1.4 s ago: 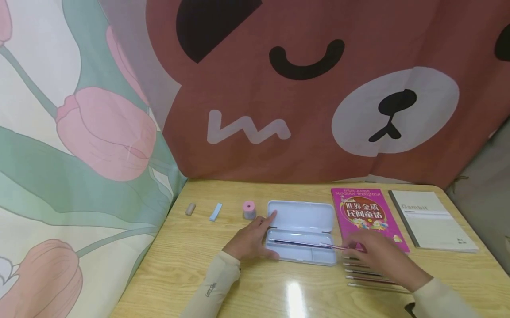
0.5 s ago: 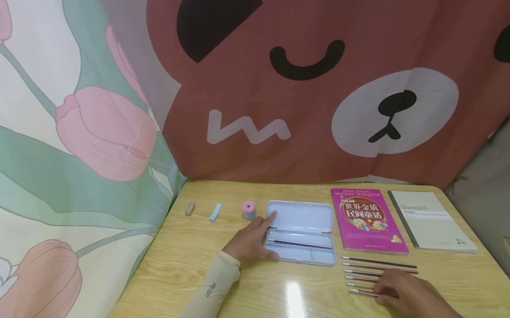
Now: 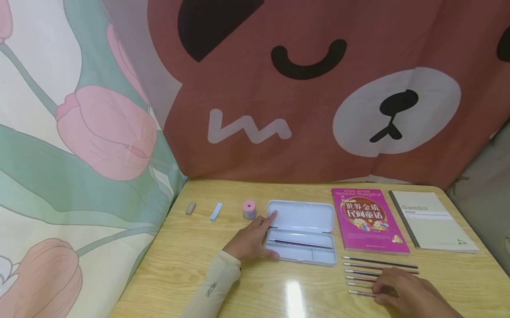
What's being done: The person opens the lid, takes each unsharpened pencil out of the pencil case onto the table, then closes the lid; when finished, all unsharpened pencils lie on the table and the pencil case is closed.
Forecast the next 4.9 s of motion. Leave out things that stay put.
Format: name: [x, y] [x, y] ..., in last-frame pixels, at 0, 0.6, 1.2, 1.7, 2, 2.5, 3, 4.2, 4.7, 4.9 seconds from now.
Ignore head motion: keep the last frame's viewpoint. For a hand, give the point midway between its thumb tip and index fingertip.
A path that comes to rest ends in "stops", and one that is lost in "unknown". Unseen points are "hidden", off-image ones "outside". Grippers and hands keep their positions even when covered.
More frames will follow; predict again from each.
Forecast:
dark blue patterned pencil: [301, 245] [301, 245] [301, 245] [301, 244] [301, 244] [302, 244] [322, 237] [391, 303] stops
right hand: [376, 300] [340, 264] [302, 242] [296, 248] [297, 248] [296, 248] [319, 241] [388, 310] [380, 306] [371, 294]

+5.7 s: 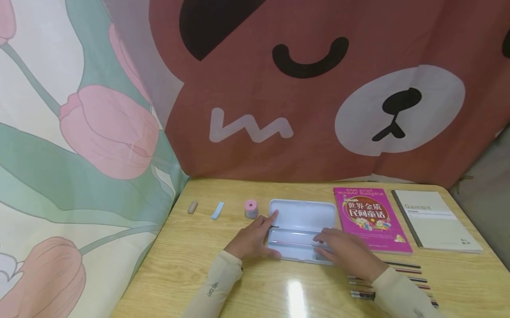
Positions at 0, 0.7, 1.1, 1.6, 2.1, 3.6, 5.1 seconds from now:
red striped pencil: [301, 245] [302, 244] [302, 245] [309, 241] [331, 245] [397, 311] [398, 311]
right hand: [317, 248] [306, 246] [306, 248] [307, 244] [337, 249] outside [350, 241]

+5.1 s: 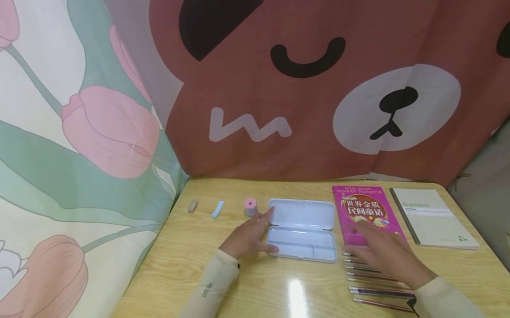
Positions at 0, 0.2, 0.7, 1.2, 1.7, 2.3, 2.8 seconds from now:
left hand: [278, 228] [277, 224] [280, 219] [281, 215] [284, 212] [293, 227] [296, 234]
right hand: [348, 238] [336, 221] [318, 223] [320, 219] [316, 224] [308, 238] [308, 245]

